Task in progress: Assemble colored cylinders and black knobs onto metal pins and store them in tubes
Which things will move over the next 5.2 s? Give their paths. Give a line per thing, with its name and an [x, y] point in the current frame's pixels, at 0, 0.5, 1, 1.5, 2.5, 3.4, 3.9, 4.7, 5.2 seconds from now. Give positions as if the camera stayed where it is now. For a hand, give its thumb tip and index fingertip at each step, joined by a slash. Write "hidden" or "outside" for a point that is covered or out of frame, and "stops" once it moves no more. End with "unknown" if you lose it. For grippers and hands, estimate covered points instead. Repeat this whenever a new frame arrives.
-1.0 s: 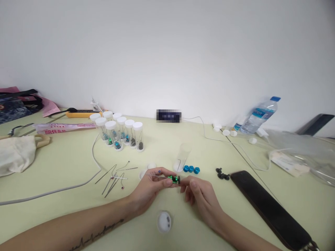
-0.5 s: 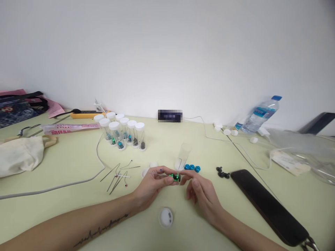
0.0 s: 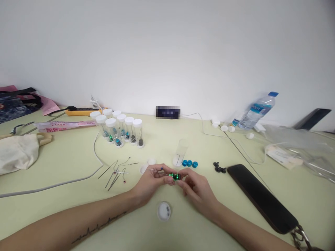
green cylinder and black knob on a metal pin: [175, 176] [174, 177] [172, 183] [173, 180] [172, 178] [173, 175] [174, 178] [176, 181] [176, 185]
left hand: [175, 179]/[176, 174] [177, 184]/[176, 173] [178, 188]/[177, 185] [173, 183]/[181, 180] [176, 185]/[173, 181] [175, 177]/[179, 176] [175, 179]/[181, 179] [179, 187]/[179, 180] [178, 190]/[176, 186]
right hand: [178, 180]/[176, 178] [178, 182]/[175, 182] [177, 186]/[179, 194] [185, 174]/[183, 188] [182, 174]/[179, 187] [182, 176]/[180, 188] [182, 175]/[183, 191] stops

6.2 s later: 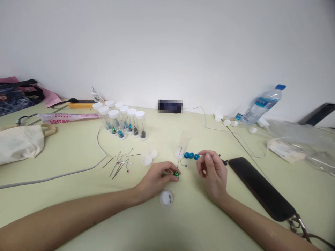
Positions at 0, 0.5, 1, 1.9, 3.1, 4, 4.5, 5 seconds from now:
green cylinder and black knob on a metal pin: [176, 174] [178, 175] [176, 174] [185, 140] [167, 168] [177, 168] [180, 160] hidden
clear plastic tube: [182, 144] [182, 144] [182, 144] [166, 154] [171, 162] [182, 162] [186, 157] [180, 166]
white tube cap: [148, 160] [148, 160] [148, 160] [148, 160] [148, 160] [148, 160] [192, 153] [185, 159]
left hand: [178, 178]/[181, 176] [178, 175]/[185, 175] [176, 165]/[179, 158] [162, 157]/[165, 147] [167, 173]/[168, 158] [149, 162]/[152, 149] [197, 170]/[194, 138] [184, 168]/[182, 161]
right hand: [207, 154]/[199, 156] [197, 159]/[188, 157] [192, 172]/[187, 178] [214, 125]/[204, 122] [193, 148]/[184, 151] [201, 157]/[194, 154] [197, 155]/[184, 134] [189, 161]/[174, 150]

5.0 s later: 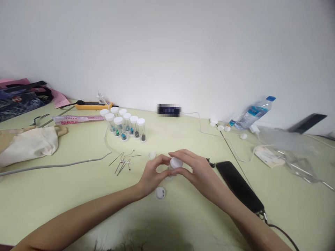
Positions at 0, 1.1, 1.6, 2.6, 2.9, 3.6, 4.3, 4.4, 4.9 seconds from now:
clear plastic tube: [172, 169] [172, 168] [127, 135] stops
white tube cap: [176, 163] [174, 161] [124, 126] stops
white tube cap: [152, 155] [152, 155] [152, 155] [152, 155] [152, 155] [153, 157] [161, 165] [161, 164] [166, 161]
bunch of black knobs: [211, 163] [211, 163] [211, 163] [211, 163] [211, 163] [208, 162] [196, 165] [196, 165] [196, 171]
left hand: [175, 170]/[174, 165] [172, 170]/[168, 151] [128, 133]/[123, 122] [131, 135]/[126, 124] [129, 135]/[123, 122] [151, 161]/[155, 157] [158, 170]/[162, 162] [159, 169]/[163, 161] [162, 182]/[163, 176]
right hand: [178, 166]/[166, 158] [181, 167]/[174, 148] [202, 158]/[192, 145] [228, 159]/[216, 146] [245, 147]/[235, 138] [206, 164]/[209, 163] [193, 167]/[192, 164] [193, 167]/[192, 164] [203, 160]/[198, 161]

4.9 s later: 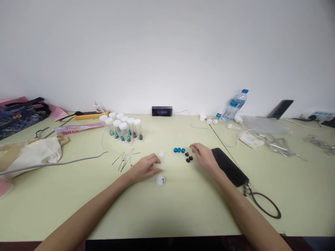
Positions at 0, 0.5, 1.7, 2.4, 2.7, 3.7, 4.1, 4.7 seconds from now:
white cap holding small metal parts: [160, 181] [164, 173] [164, 162] stops
white tube cap: [202, 119] [202, 119] [202, 119] [201, 117] [196, 119] [170, 159] stops
clear plastic tube: [217, 118] [217, 118] [217, 118] [217, 118] [217, 118] [217, 117] [221, 123] [208, 124]
left hand: [161, 170]/[161, 165] [161, 179]/[164, 171] [158, 168]/[157, 170] [170, 186]/[161, 187] [169, 181]/[162, 183] [169, 181]/[162, 181] [168, 180]/[161, 181] [168, 178]/[162, 180]
right hand: [194, 147]/[190, 150] [187, 153]/[187, 151] [195, 146]/[194, 147] [197, 119]/[199, 117] [196, 118]/[192, 119] [213, 119]/[215, 117] [216, 120]/[219, 119] [207, 128]/[209, 124]

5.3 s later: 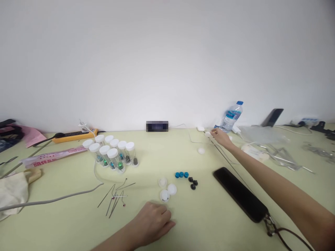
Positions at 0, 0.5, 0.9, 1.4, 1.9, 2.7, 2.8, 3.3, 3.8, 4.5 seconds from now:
clear plastic tube: [203, 143] [203, 143] [203, 143] [203, 143] [186, 148] [182, 149] stops
clear plastic tube: [210, 130] [214, 134] [214, 146] [210, 149] [192, 149] [190, 150] stops
clear plastic tube: [232, 134] [232, 134] [232, 134] [232, 134] [232, 134] [232, 134] [232, 134] [227, 134] [227, 144] [198, 153]
right hand: [210, 133]/[210, 132] [209, 132]/[211, 129] [211, 149]/[214, 144] [203, 151]/[206, 144] [186, 155]/[186, 149] [192, 160]/[192, 148] [204, 152]/[203, 147] [223, 138]/[225, 136] [222, 140]/[224, 137] [196, 158]/[199, 149]

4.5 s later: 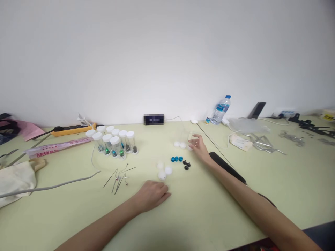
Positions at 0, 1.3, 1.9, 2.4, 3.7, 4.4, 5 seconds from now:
white tube cap: [161, 165] [161, 165] [161, 165] [160, 165] [155, 170] stops
blue metal cylinder: [176, 159] [176, 159] [176, 159] [176, 159] [173, 173] stops
left hand: [170, 194]/[162, 196] [167, 185]/[164, 181] [128, 163]/[129, 164] [160, 171]/[161, 163] [155, 173]/[157, 166] stops
right hand: [190, 144]/[192, 136] [186, 159]/[183, 158] [185, 162]/[188, 166] [177, 160]/[175, 158] [174, 175]/[168, 173] [175, 175]/[169, 172] [191, 155]/[186, 154]

